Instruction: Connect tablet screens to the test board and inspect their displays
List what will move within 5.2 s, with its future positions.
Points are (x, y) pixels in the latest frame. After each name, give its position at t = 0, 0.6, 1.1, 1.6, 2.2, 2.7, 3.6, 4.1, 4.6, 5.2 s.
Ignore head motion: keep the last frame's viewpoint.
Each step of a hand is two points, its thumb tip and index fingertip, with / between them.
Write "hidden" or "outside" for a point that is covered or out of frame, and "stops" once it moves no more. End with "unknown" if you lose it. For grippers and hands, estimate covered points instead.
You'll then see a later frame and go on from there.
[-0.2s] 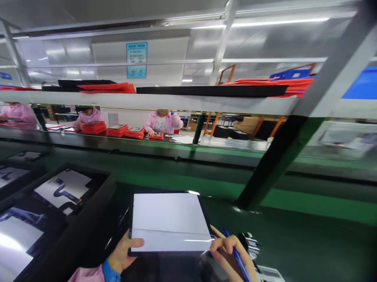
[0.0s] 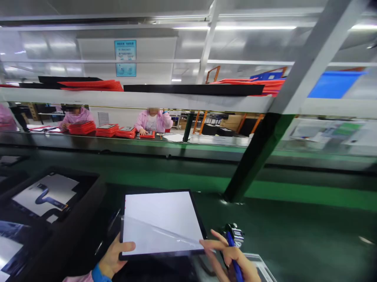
tablet screen with protective film: (163, 223) (164, 224) (169, 231) (168, 233) (165, 229) (160, 226) (158, 223) (155, 222) (156, 224) (159, 228)
blue pen: (234, 257) (220, 231) (223, 233) (225, 233) (214, 236) (184, 246) (212, 236) outside (255, 281) outside
right hand: (206, 250)/(223, 264) (192, 216)/(209, 220) (201, 209)/(216, 220) (206, 209)/(216, 217) (197, 213)/(206, 221) (179, 231)/(174, 239) (191, 226)/(200, 222) (244, 259)/(244, 257) (244, 260)/(238, 256) (226, 257)/(228, 244)

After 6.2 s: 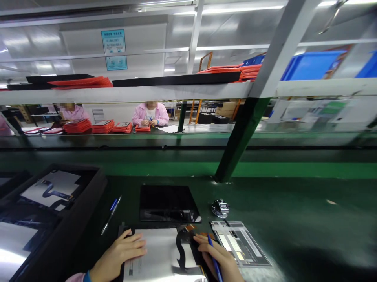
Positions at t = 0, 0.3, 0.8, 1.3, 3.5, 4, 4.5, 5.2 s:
tablet screen with protective film: (164, 255) (172, 259) (181, 253) (182, 257) (155, 204) (143, 181) (133, 162) (133, 162)
blue pen: (214, 259) (236, 272) (226, 256) (245, 266) hidden hidden (230, 220) (239, 225)
orange flex test cable: (192, 229) (192, 229) (192, 229) (203, 233) hidden hidden (216, 224) (217, 223)
left hand: (138, 254)/(147, 252) (128, 246)/(151, 242) (133, 239)/(152, 236) (186, 238)/(183, 244) (154, 243)/(154, 227) unknown
right hand: (201, 250)/(198, 255) (225, 242)/(204, 244) (200, 236)/(210, 257) (225, 230)/(208, 233) unknown

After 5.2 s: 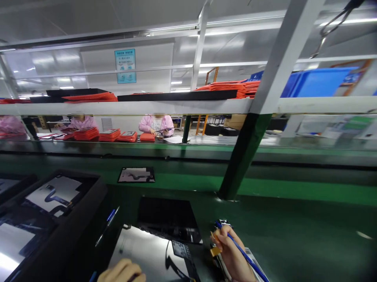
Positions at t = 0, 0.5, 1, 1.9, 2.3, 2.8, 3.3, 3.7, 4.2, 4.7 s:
blue pen: (242, 251) (229, 250) (210, 255) (208, 255) (208, 258) (208, 259) (207, 261) (207, 262) (207, 262) (203, 268)
orange flex test cable: (215, 246) (204, 245) (186, 248) (186, 247) (186, 251) (185, 251) (184, 252) stops
right hand: (219, 231)/(225, 239) (204, 234)/(210, 239) (186, 249)/(191, 243) (182, 245)/(188, 241) (193, 245)/(189, 243) (197, 254)/(192, 251) (183, 249)/(194, 253) (183, 247)/(194, 252) (183, 249)/(195, 254) (184, 252)/(193, 258)

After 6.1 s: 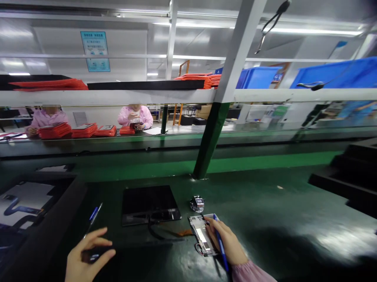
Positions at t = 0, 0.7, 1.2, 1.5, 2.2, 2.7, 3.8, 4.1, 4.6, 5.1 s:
tablet screen with protective film: (141, 255) (137, 227) (137, 226) (139, 226) (140, 226) (143, 219) (142, 205) (140, 205) (140, 206) (144, 211)
blue pen: (221, 245) (214, 235) (178, 226) (177, 233) (176, 231) (176, 209) (188, 216) (186, 221) (178, 196) (187, 208)
left hand: (110, 250)/(105, 233) (102, 219)/(102, 210) (103, 222)/(101, 210) (111, 221)/(103, 209) (113, 218)/(105, 204) (110, 199)/(112, 198) (119, 217)/(116, 207) (119, 217)/(115, 207) (118, 218)/(115, 207) (119, 218)/(118, 209)
right hand: (209, 227)/(204, 221) (205, 220)/(202, 222) (163, 216)/(174, 217) (161, 236)/(173, 226) (160, 233)/(172, 223) (165, 198)/(175, 200) (168, 205)/(180, 208) (169, 208)/(179, 215) (158, 183)/(171, 189) (171, 192)/(170, 194)

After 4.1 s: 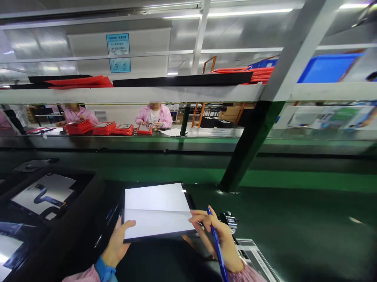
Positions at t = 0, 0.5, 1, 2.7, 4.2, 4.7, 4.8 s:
tablet screen with protective film: (159, 211) (159, 214) (163, 219) (166, 227) (160, 217) (160, 219) (158, 222)
blue pen: (217, 244) (209, 211) (218, 227) (212, 228) (215, 238) (261, 262) (258, 267)
left hand: (135, 220)/(132, 208) (135, 221)/(131, 208) (136, 222)/(134, 211) (131, 210)/(145, 212) (124, 209)/(136, 206) (127, 210)/(131, 205) (125, 210)/(131, 208)
right hand: (195, 222)/(208, 234) (184, 191)/(198, 201) (197, 203)/(194, 205) (201, 206)/(203, 212) (200, 216)/(208, 222) (237, 234)/(244, 239) (242, 243)/(242, 240)

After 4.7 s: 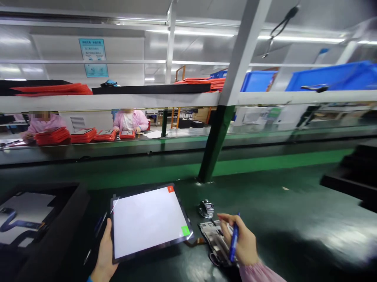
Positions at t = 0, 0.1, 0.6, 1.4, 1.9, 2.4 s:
tablet screen with protective film: (150, 222) (149, 225) (147, 226) (166, 277) (171, 280) (167, 281)
blue pen: (234, 238) (233, 244) (227, 241) (224, 277) (226, 274) (238, 279)
left hand: (117, 219)/(120, 214) (114, 219)/(120, 216) (115, 222)/(122, 218) outside (150, 270)/(156, 252) (182, 271)/(176, 262)
right hand: (215, 219)/(221, 223) (220, 227)/(220, 224) (219, 225)/(215, 227) (206, 267)/outside (193, 256)/(208, 276) (209, 247)/(203, 263)

